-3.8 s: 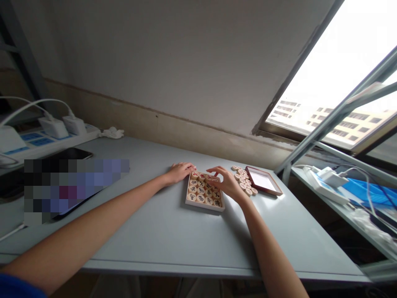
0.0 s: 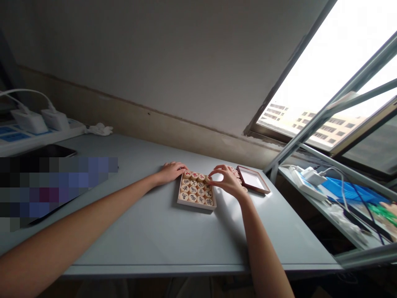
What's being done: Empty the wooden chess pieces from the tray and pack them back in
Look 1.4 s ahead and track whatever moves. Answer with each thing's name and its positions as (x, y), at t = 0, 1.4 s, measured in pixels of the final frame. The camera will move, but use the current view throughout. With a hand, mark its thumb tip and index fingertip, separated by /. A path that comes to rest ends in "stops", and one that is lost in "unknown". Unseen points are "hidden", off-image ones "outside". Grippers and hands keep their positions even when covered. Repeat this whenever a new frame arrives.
right hand: (207, 181)/(209, 178) (225, 178)/(222, 173)

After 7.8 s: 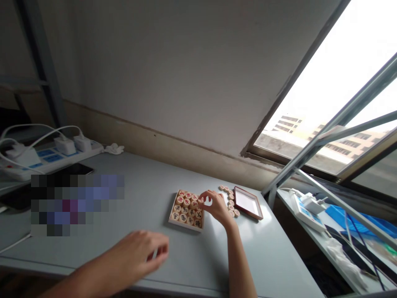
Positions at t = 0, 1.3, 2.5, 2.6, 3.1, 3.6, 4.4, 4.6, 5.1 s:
round wooden chess piece: hidden (227, 211) (200, 202) (200, 202) (204, 194) stops
round wooden chess piece: hidden hidden hidden hidden hidden hidden (220, 193) (220, 194) (206, 188)
left hand: (168, 234)/(160, 241) (177, 196)/(171, 204) (177, 197)/(172, 204) (177, 197)/(173, 204) (178, 197)/(172, 206) (177, 195)/(172, 203) (177, 190)/(174, 199) stops
right hand: (199, 203)/(200, 200) (230, 217)/(227, 208) (201, 208)/(203, 208) (201, 208)/(202, 208) (205, 205)/(206, 205) (217, 186)/(219, 182) (222, 196)/(218, 191) (220, 195)/(216, 193) (205, 189)/(205, 185)

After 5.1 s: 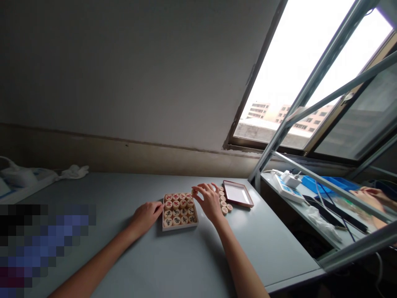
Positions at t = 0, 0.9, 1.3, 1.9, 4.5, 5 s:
round wooden chess piece: (194, 193) (174, 208) (171, 211) stops
right hand: (194, 193)/(193, 189) (173, 213)/(170, 206) (173, 213)/(169, 209) (174, 216)/(177, 212) unknown

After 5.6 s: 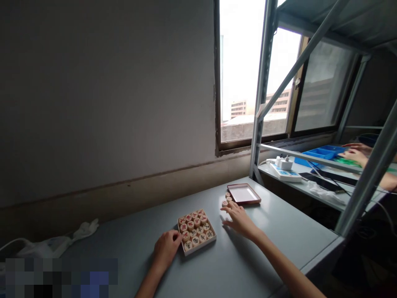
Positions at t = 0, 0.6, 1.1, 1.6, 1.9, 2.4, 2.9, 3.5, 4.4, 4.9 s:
round wooden chess piece: (235, 212) (235, 211) (209, 209) (202, 216) (199, 219) (198, 221) (198, 222) (197, 227) (196, 229) (193, 231)
right hand: (225, 219)/(221, 212) (236, 213)/(231, 213) (209, 210)/(209, 209) (202, 219)/(199, 214) (199, 223)/(197, 219) (199, 225)/(197, 222) (199, 226)/(196, 224) (198, 229)/(197, 228) (197, 231)/(200, 227) (197, 234)/(196, 234)

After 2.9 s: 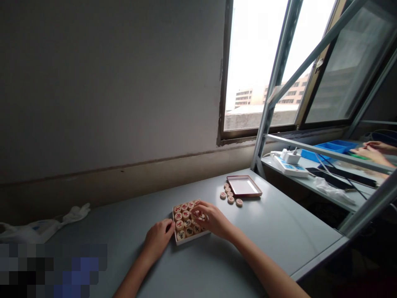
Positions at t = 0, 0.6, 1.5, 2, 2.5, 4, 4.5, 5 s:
round wooden chess piece: (194, 214) (193, 218) (191, 219) (188, 221) stops
round wooden chess piece: (223, 195) (223, 195) (223, 195) (223, 195) (223, 195) (201, 213) (196, 219) (195, 219)
right hand: (194, 217)/(192, 215) (194, 221)/(192, 219) (192, 222)/(196, 218) (192, 225)/(191, 225) (190, 223)/(191, 225) (202, 219)/(199, 214) (197, 223)/(199, 217) (210, 207)/(208, 204)

